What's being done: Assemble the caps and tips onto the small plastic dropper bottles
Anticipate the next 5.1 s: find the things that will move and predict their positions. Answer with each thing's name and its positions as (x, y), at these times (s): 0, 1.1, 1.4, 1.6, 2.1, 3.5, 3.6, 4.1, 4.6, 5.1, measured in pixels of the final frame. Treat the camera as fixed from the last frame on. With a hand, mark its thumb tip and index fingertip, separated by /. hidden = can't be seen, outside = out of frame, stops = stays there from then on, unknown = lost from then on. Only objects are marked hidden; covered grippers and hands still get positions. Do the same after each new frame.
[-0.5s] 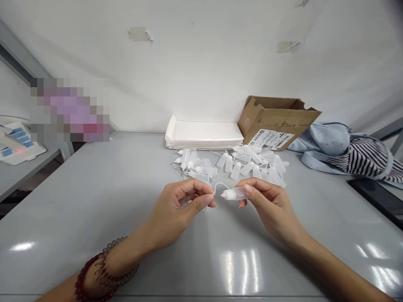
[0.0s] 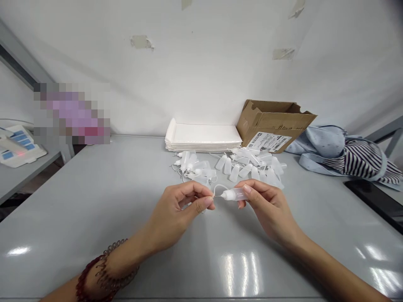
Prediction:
small translucent dropper bottle: (235, 195) (235, 195) (236, 197) (237, 199) (234, 202) (224, 201) (225, 202) (224, 214) (208, 214) (208, 198)
left hand: (213, 198)/(213, 202) (214, 199)/(214, 203) (213, 199)/(214, 204) (212, 199)/(214, 206) (211, 200)/(213, 209) (213, 204)/(218, 186) (220, 214)/(220, 184) (228, 227)/(227, 192) (206, 217)/(207, 212) (204, 201)/(201, 199)
right hand: (242, 187)/(235, 195) (242, 188)/(236, 195) (242, 191)/(238, 196) (242, 196)/(239, 198) (240, 203)/(233, 199) (223, 204)/(221, 209) (221, 204)/(222, 211) (216, 214)/(221, 215) (231, 185)/(226, 178) (238, 181)/(234, 180)

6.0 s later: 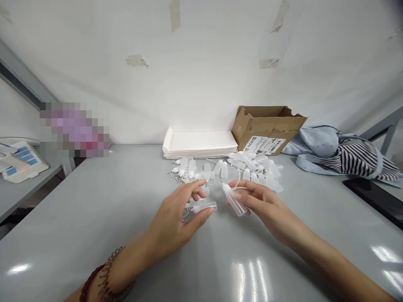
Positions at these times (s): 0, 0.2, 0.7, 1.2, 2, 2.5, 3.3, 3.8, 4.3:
small translucent dropper bottle: (235, 200) (233, 220) (236, 224) (235, 215) (233, 216) (231, 217) (229, 220) (229, 212) (228, 211)
left hand: (207, 207)/(207, 184) (204, 198)/(203, 178) (201, 199)/(210, 196) (210, 209)/(211, 212) (210, 211)/(212, 216) (208, 213)/(206, 220) (207, 217)/(207, 228) (208, 212)/(214, 202) (207, 214)/(220, 201)
right hand: (233, 193)/(228, 190) (229, 211)/(222, 216) (228, 210)/(221, 228) (228, 197)/(221, 222) (226, 200)/(240, 229) (225, 202)/(216, 216) (225, 204)/(213, 206) (231, 201)/(218, 195) (232, 203)/(221, 194)

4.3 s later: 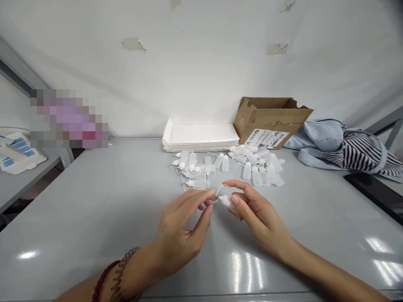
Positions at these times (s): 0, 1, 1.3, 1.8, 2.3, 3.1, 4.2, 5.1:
small translucent dropper bottle: (229, 203) (225, 202) (214, 193) (198, 187) stops
small translucent dropper bottle: (225, 164) (225, 164) (225, 164) (226, 164) (230, 174) (233, 179) (225, 197) (229, 201)
left hand: (208, 207)/(221, 194) (214, 201)/(215, 195) (204, 191)/(201, 192) (184, 181)/(181, 185) (187, 178)/(184, 190) (203, 185)/(209, 198) (200, 192)/(206, 198) (209, 205)/(216, 206)
right hand: (233, 196)/(222, 187) (227, 198)/(221, 183) (234, 186)/(230, 170) (227, 180)/(219, 174) (234, 178)/(230, 182) (243, 184)/(242, 182) (236, 195)/(236, 196) (231, 192)/(230, 200)

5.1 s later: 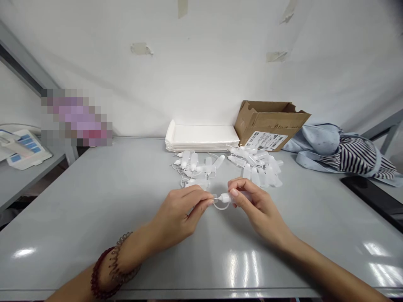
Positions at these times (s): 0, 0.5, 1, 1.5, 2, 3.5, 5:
small translucent dropper bottle: (229, 198) (228, 200) (230, 196) (231, 197) (231, 197) (226, 196) (205, 175)
left hand: (210, 202)/(216, 203) (210, 203)/(216, 205) (210, 197)/(214, 201) (210, 199)/(216, 204) (210, 199)/(216, 204) (212, 198)/(209, 210) (212, 204)/(214, 190)
right hand: (231, 189)/(230, 197) (230, 192)/(228, 199) (235, 186)/(232, 194) (235, 186)/(232, 194) (236, 188)/(231, 195) (231, 189)/(228, 190) (221, 164)/(222, 159)

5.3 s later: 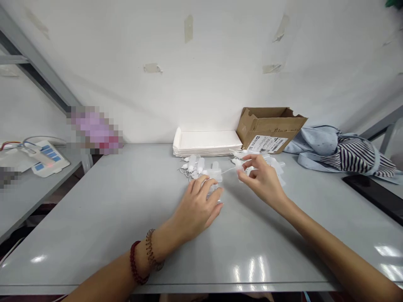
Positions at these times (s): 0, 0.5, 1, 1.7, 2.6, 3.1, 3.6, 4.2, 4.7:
small translucent dropper bottle: (241, 169) (238, 181) (238, 185) (232, 197) (234, 201) (233, 201) (234, 203) (232, 207) (233, 194)
left hand: (220, 203)/(222, 191) (215, 187)/(213, 178) (212, 187)/(217, 191) (216, 193)/(219, 208) (219, 197)/(224, 208) (219, 197)/(224, 207) (219, 202)/(223, 211) (218, 207)/(219, 219) (217, 200)/(227, 189)
right hand: (237, 171)/(241, 162) (233, 185)/(228, 170) (235, 189)/(227, 179) (233, 197)/(224, 199) (233, 199)/(228, 205) (234, 199)/(228, 206) (233, 201)/(230, 210) (229, 203)/(227, 213) (234, 191)/(230, 199)

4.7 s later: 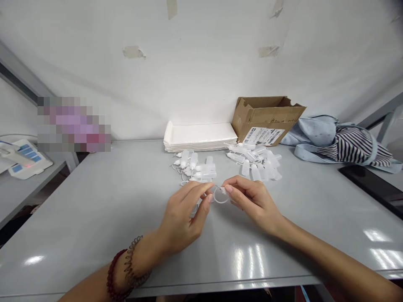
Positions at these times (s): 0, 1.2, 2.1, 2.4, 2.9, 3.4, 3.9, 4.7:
small translucent dropper bottle: (226, 190) (227, 191) (225, 200) (215, 185) (201, 174) (204, 172) stops
small translucent dropper bottle: (256, 172) (256, 172) (256, 172) (256, 172) (256, 172) (256, 172) (256, 174) (235, 177)
left hand: (208, 198)/(219, 186) (212, 206)/(221, 187) (215, 196)/(215, 203) (202, 182)/(200, 191) (188, 169)/(187, 178) (182, 166)/(181, 164) (185, 169)/(185, 161) (201, 183)/(202, 174)
right hand: (226, 188)/(223, 196) (229, 187)/(223, 198) (225, 191)/(223, 198) (238, 170)/(239, 173) (270, 161)/(281, 171) (268, 166)/(277, 176) (261, 166)/(272, 179) (231, 182)/(239, 185)

